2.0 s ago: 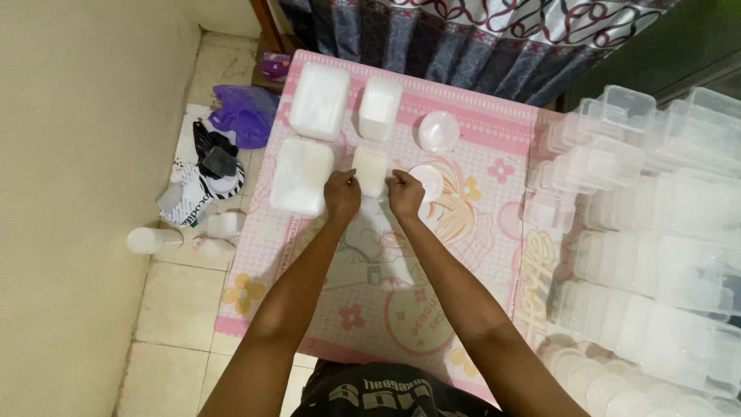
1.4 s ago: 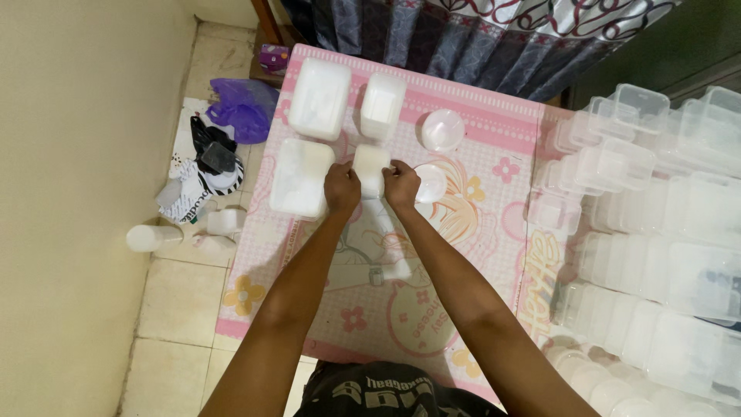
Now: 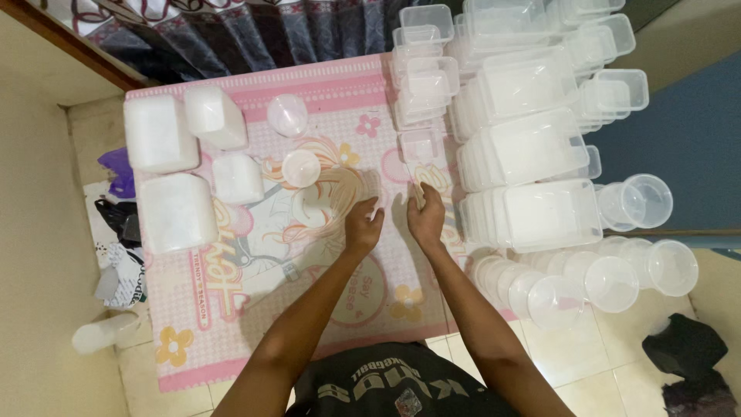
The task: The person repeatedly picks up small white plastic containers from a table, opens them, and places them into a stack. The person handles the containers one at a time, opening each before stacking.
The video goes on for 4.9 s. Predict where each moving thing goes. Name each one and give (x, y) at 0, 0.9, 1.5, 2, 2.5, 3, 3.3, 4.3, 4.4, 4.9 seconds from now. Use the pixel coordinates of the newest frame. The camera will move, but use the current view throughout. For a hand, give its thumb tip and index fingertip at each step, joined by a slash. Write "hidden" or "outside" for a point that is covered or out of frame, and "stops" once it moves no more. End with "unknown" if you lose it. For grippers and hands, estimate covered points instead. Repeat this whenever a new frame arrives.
small clear rectangular container: (420, 148) (416, 145) (401, 198) (387, 244) (367, 245) (354, 248) (349, 254) (343, 252) (339, 248) (339, 240)
small clear rectangular lid: (421, 144) (416, 142) (401, 194) (388, 240) (368, 242) (366, 246) (362, 251) (356, 250) (353, 245) (355, 237)
left hand: (381, 210)/(376, 198) (405, 155)/(400, 153) (383, 198)/(379, 193) (366, 233)/(367, 229) (352, 246)/(345, 238) (346, 235)/(341, 219) (347, 246)/(335, 227) (335, 243)/(327, 226) (330, 239)/(322, 223) (339, 249)/(324, 226)
right hand: (414, 197)/(423, 182) (432, 146)/(439, 134) (426, 196)/(430, 187) (394, 228)/(393, 220) (383, 238)/(384, 237) (374, 241)/(369, 242) (369, 230)/(366, 219) (353, 246)/(356, 219) (352, 263)/(353, 232) (354, 257)/(348, 226)

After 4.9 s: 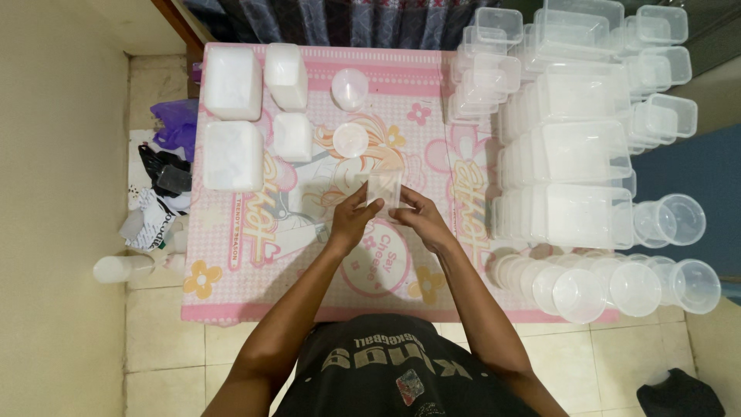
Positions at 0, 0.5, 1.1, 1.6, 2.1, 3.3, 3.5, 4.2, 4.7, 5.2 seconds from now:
small clear rectangular container: (382, 196) (383, 197) (379, 200) (374, 205) (359, 224) (358, 223) (355, 225) (325, 183) (286, 88) (272, 61)
small clear rectangular lid: (397, 196) (399, 198) (402, 196) (415, 207) (403, 219) (397, 224) (397, 224) hidden hidden hidden
left hand: (381, 202)/(368, 182) (386, 203)/(382, 187) (389, 209)/(369, 182) (369, 214)/(356, 194) (352, 228)/(347, 219) (348, 233)/(344, 221) (345, 232)/(341, 221) (310, 188)/(307, 182) (263, 88)/(264, 91) (251, 58)/(252, 58)
right hand: (394, 212)/(392, 185) (400, 217)/(399, 186) (405, 206)/(401, 190) (422, 207)/(419, 200) (410, 226)/(410, 218) (372, 234)/(378, 210) (370, 233)/(373, 209) (340, 180)/(342, 161) (299, 80)/(301, 66) (285, 59)/(289, 45)

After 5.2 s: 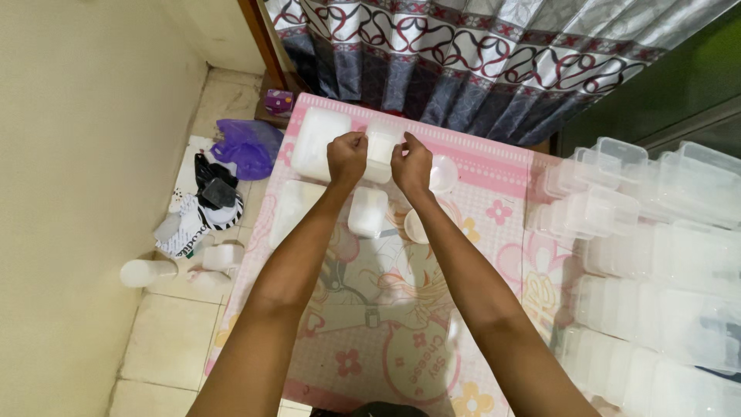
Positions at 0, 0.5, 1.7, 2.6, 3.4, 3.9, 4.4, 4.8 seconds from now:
small clear rectangular lid: hidden hidden (470, 337) (456, 315) (386, 252) (372, 205) stops
left hand: (366, 137)/(364, 135) (364, 141)/(361, 138) (453, 343)/(454, 330) (439, 318)/(439, 308) (366, 242)/(365, 233) (355, 210)/(353, 200) (352, 210)/(350, 199) (369, 264)/(366, 251)
right hand: (399, 146)/(405, 132) (397, 151)/(403, 136) (476, 354)/(491, 337) (470, 329)/(474, 320) (403, 247)/(406, 238) (387, 211)/(391, 204) (384, 212)/(391, 206) (417, 263)/(422, 255)

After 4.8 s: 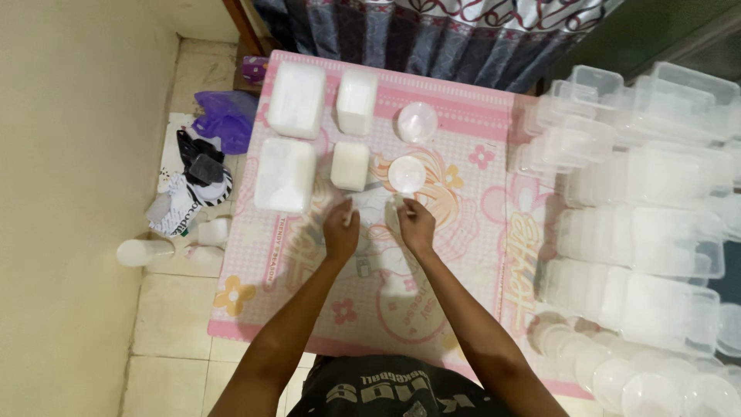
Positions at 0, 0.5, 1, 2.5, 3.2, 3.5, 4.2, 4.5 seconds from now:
small clear rectangular container: (588, 140) (588, 140) (588, 140) (476, 241) (446, 264) (451, 261) (444, 262) (447, 269)
small clear rectangular lid: (592, 138) (592, 138) (592, 138) (478, 238) (450, 262) (453, 258) (458, 266) (462, 272)
left hand: (355, 213)/(351, 201) (411, 260)/(408, 251) (506, 200)/(498, 189) (453, 237)/(449, 227) (436, 244)/(435, 234) (437, 253)/(432, 245) (447, 259)/(434, 236) (451, 272)/(437, 242)
right hand: (401, 208)/(406, 201) (467, 253)/(472, 246) (565, 205)/(569, 201) (497, 248)/(502, 240) (465, 264)/(465, 264) (467, 267)/(468, 268) (470, 260)/(464, 252) (466, 256)/(464, 238)

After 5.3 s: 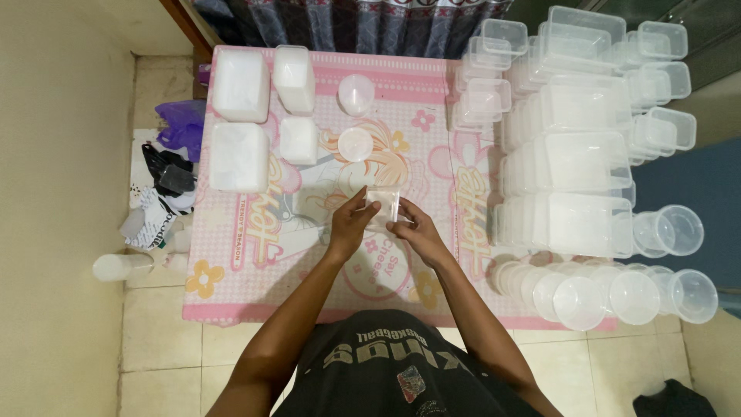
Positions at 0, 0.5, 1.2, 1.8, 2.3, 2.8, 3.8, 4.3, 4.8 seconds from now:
small clear rectangular container: (381, 210) (382, 213) (374, 211) (362, 221) (361, 224) (360, 223) (329, 168) (279, 73) (279, 61)
small clear rectangular lid: (395, 208) (399, 214) (401, 212) (401, 220) (402, 222) (399, 216) stops
left hand: (377, 205)/(365, 188) (373, 207)/(367, 190) (383, 220)/(354, 199) (353, 226)/(351, 221) (350, 224)/(350, 222) (348, 227)/(344, 222) (313, 177)/(311, 169) (261, 76)/(258, 72) (261, 64)/(258, 62)
right hand: (390, 225)/(394, 197) (400, 228)/(391, 202) (409, 216)/(401, 209) (411, 228)/(410, 224) (410, 228)/(419, 225) (378, 225)/(384, 212) (348, 172)/(350, 160) (304, 76)/(308, 68) (300, 65)/(303, 56)

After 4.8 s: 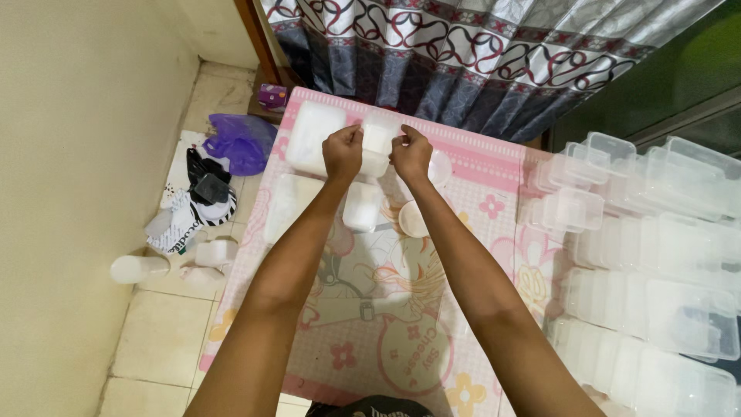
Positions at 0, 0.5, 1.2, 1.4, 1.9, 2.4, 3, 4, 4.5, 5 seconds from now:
small clear rectangular lid: (457, 309) (457, 309) (457, 309) (457, 309) (453, 310) (445, 300) (389, 251) (365, 205) stops
left hand: (361, 130)/(357, 126) (359, 138)/(355, 133) (395, 270)/(395, 260) (423, 303)/(422, 290) (439, 318)/(436, 310) (429, 301)/(427, 295) (371, 244)/(370, 234) (348, 207)/(343, 198) (386, 285)/(384, 274) (467, 297)/(465, 285)
right hand: (398, 138)/(401, 128) (395, 145)/(399, 134) (459, 282)/(468, 265) (468, 314)/(480, 297) (463, 326)/(470, 312) (459, 307)/(464, 298) (409, 245)/(414, 235) (384, 206)/(390, 199) (444, 285)/(450, 274) (509, 303)/(518, 291)

